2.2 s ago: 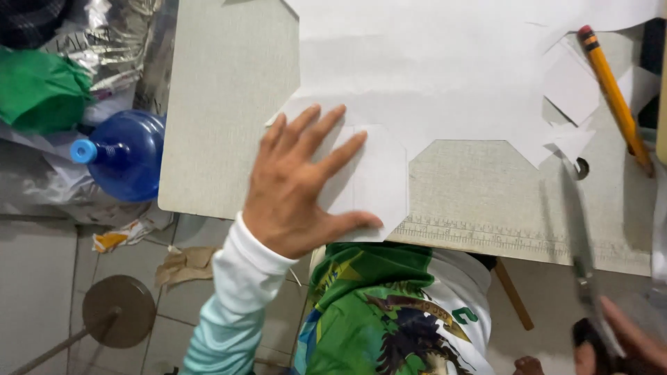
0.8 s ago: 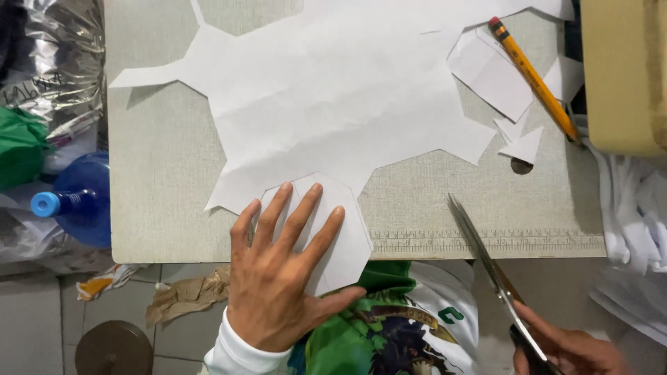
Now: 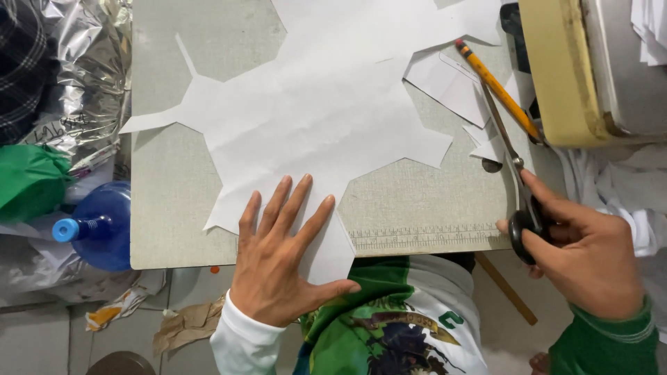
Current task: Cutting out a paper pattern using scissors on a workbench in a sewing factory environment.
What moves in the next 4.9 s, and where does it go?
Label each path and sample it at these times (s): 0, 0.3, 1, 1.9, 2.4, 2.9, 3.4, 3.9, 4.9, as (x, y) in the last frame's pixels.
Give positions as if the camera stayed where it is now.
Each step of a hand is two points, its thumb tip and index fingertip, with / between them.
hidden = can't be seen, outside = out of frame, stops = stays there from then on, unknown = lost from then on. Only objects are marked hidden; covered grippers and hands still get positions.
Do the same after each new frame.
black-handled scissors: (517, 165) (527, 183) (496, 220) (470, 234) (473, 251) (493, 296) (478, 308) (487, 273) (487, 242)
left hand: (361, 289)/(333, 198) (366, 281)/(336, 179) (371, 272)/(334, 185) (375, 272)/(343, 186) (377, 269)/(348, 187) (371, 262)/(343, 191) (367, 260)/(342, 197) (371, 259)/(349, 202) (385, 271)/(362, 197)
right hand: (510, 232)/(525, 175) (517, 257)/(540, 188) (503, 289)/(507, 230) (482, 299)/(482, 243) (490, 320)/(487, 264) (518, 360)/(500, 302) (516, 365)/(490, 312) (527, 340)/(507, 287) (493, 317)/(498, 251)

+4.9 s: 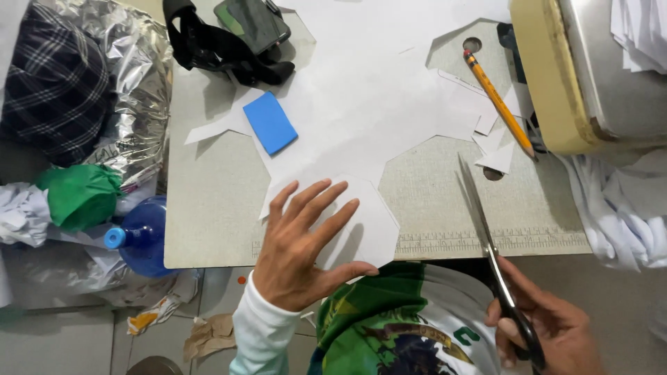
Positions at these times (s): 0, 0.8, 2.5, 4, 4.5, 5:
black-handled scissors: (490, 251) (488, 325) (532, 154) (522, 149) stops
blue rectangular pad: (270, 123) (270, 123) (143, 57) hidden hidden (124, 55)
phone in black head-strap mount: (243, 36) (243, 36) (243, 36) hidden hidden (160, 53)
left hand: (378, 273)/(357, 204) (384, 259)/(376, 214) (137, 78)/(152, 53) unknown
right hand: (497, 326)/(502, 260) outside/(514, 337) (531, 220)/(550, 167) (524, 216)/(536, 153) (515, 216)/(540, 155) (376, 247)/(372, 199)

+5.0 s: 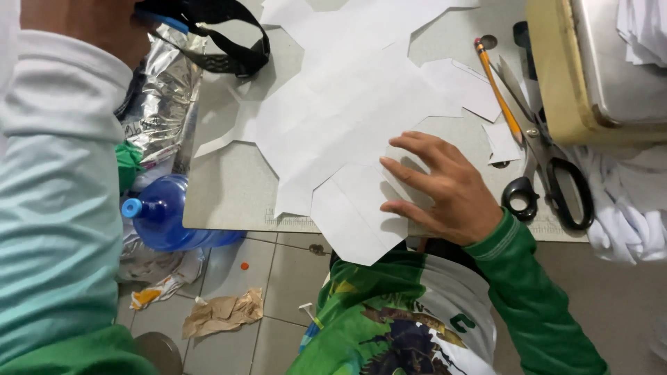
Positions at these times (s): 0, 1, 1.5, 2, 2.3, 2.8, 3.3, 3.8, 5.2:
blue rectangular pad: (165, 21) (188, 70) (66, 161) (152, 252) (175, 248) (238, 248) (275, 245) (276, 246) (210, 264)
phone in black head-strap mount: (198, 21) (192, 38) (44, 128) (136, 239) (154, 234) (230, 246) (284, 250) (285, 252) (200, 249)
left hand: (101, 39)/(93, 31) (170, 74)/(164, 58) (71, 171)/(43, 156) (154, 259)/(138, 253) (174, 257)/(162, 248) (238, 257)/(229, 244) (277, 248)/(268, 243) (277, 251)/(265, 244) (214, 269)/(196, 258)
right hand: (383, 209)/(383, 162) (391, 218)/(389, 164) (393, 220)/(387, 165) (390, 218)/(384, 165) (391, 218)/(382, 164) (391, 215)/(392, 160) (384, 206)/(397, 140) (383, 207)/(397, 140) (392, 213)/(395, 145)

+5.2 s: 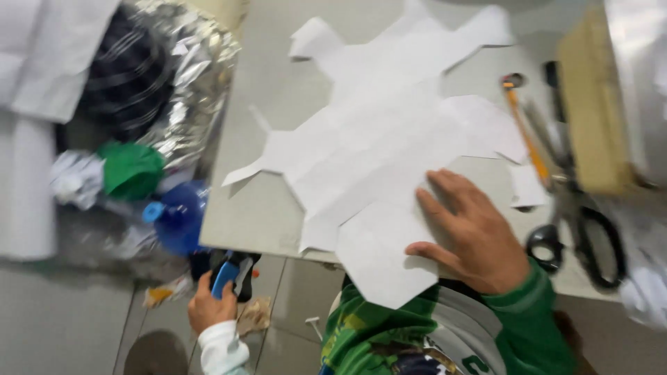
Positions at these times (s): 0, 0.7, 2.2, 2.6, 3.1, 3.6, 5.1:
blue rectangular pad: (224, 278) (137, 314) (59, 353) (57, 344) (25, 329) hidden hidden
phone in black head-strap mount: (217, 266) (127, 288) (63, 313) (57, 306) (33, 291) outside hidden
left hand: (228, 284)/(211, 272) (122, 344)/(126, 300) outside/(51, 330) outside/(49, 323) (14, 357)/(15, 306) unknown
right hand: (411, 253)/(419, 186) (416, 257)/(420, 197) (419, 261)/(424, 201) (419, 260)/(424, 201) (418, 259)/(424, 200) (421, 256)/(425, 198) (590, 238)/(605, 222)

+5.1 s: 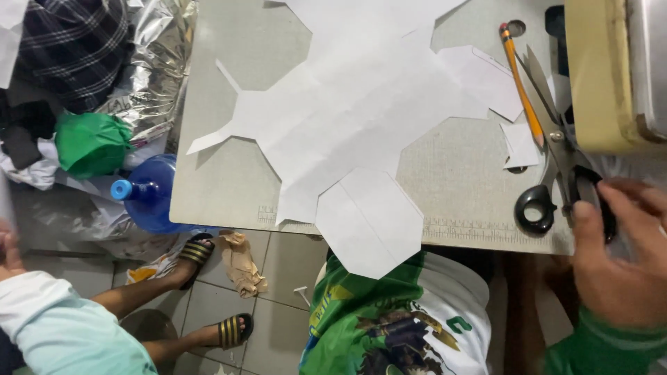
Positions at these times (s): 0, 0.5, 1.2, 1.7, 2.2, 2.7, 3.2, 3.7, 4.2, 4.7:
black-handled scissors: (557, 136) (553, 137) (554, 281) (536, 351) (517, 329) (505, 315) (491, 304) (479, 291) (481, 297) (495, 318)
white paper pattern: (354, 99) (354, 99) (343, 88) (341, 95) (339, 100) (340, 100) (336, 104) (336, 108) stops
right hand: (579, 202)/(596, 185) (531, 210)/(569, 164) (567, 342)/(558, 280) outside/(558, 363) outside/(544, 337) (570, 365)/(530, 327) (563, 359)/(517, 321) (535, 350)/(499, 306) outside/(500, 308) outside/(512, 331)

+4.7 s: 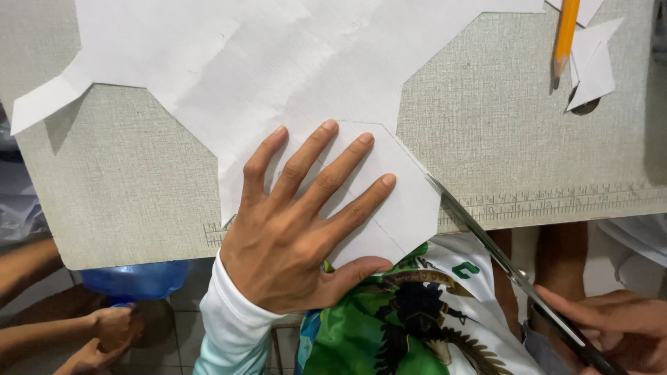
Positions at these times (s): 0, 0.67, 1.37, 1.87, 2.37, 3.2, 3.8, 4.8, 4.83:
black-handled scissors: (520, 278) (522, 286) (523, 280) (529, 284) (534, 288) (512, 288) (508, 287) (485, 278) (484, 278)
left hand: (397, 270)/(392, 177) (396, 260)/(395, 178) (399, 260)/(396, 179) (398, 264)/(399, 178) (395, 261)/(392, 178) (402, 276)/(396, 182) (402, 265)/(398, 181) (400, 257)/(396, 181) (398, 258)/(395, 181)
right hand: (571, 366)/(536, 284) (604, 365)/(551, 301) (579, 353)/(541, 294) unknown

